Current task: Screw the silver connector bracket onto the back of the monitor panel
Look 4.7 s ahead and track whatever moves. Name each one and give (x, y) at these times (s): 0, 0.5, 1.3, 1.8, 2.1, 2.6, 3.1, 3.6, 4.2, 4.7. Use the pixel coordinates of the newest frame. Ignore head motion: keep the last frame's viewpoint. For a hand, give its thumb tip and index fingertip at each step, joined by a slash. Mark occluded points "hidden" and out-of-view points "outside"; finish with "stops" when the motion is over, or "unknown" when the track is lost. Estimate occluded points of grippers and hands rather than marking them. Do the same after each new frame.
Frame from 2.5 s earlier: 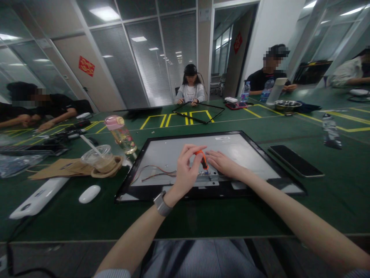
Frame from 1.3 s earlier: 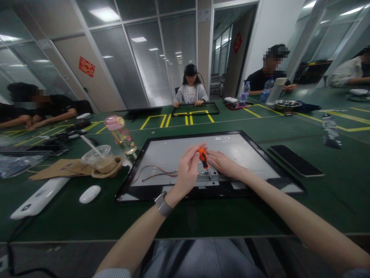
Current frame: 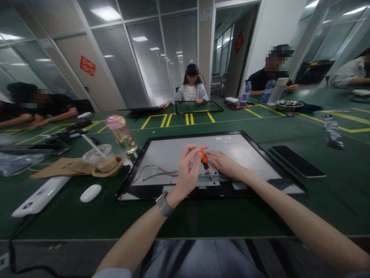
left hand: (201, 153)/(208, 148) (205, 155)/(205, 152) (199, 151)/(207, 147) (201, 152)/(207, 148) (198, 151)/(207, 146) (199, 151)/(207, 148) (200, 151)/(207, 147) (196, 150)/(203, 142) (202, 152)/(207, 145) (205, 153)/(209, 149)

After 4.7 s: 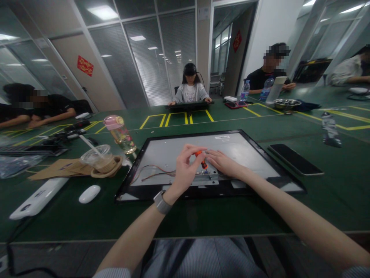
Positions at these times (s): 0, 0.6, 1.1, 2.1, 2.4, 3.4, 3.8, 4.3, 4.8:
left hand: (204, 153)/(207, 148) (203, 153)/(205, 150) (205, 154)/(204, 152) (199, 150)/(205, 146) (196, 149)/(204, 144) (205, 153)/(206, 150) stops

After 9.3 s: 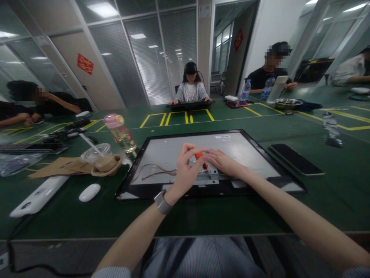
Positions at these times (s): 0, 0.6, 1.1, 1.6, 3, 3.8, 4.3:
left hand: (206, 154)/(208, 149) (196, 149)/(205, 145) (197, 149)/(205, 145) (198, 149)/(206, 145) (202, 152)/(209, 143) stops

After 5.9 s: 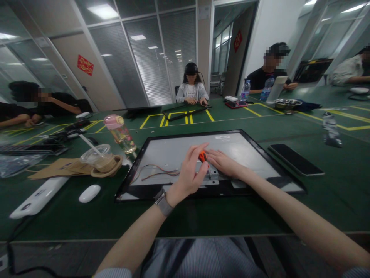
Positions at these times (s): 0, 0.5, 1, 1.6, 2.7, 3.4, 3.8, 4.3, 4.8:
orange and black screwdriver: (205, 164) (207, 163) (205, 163) (206, 162) (203, 161) (202, 161) (202, 162) (199, 159) (191, 159)
left hand: (207, 161)/(210, 145) (207, 159)/(212, 146) (208, 159)/(210, 148) (205, 157)/(209, 143) (200, 152)/(203, 142) (202, 152)/(200, 144) (203, 153)/(201, 145) (197, 150)/(195, 138) (196, 149)/(194, 141)

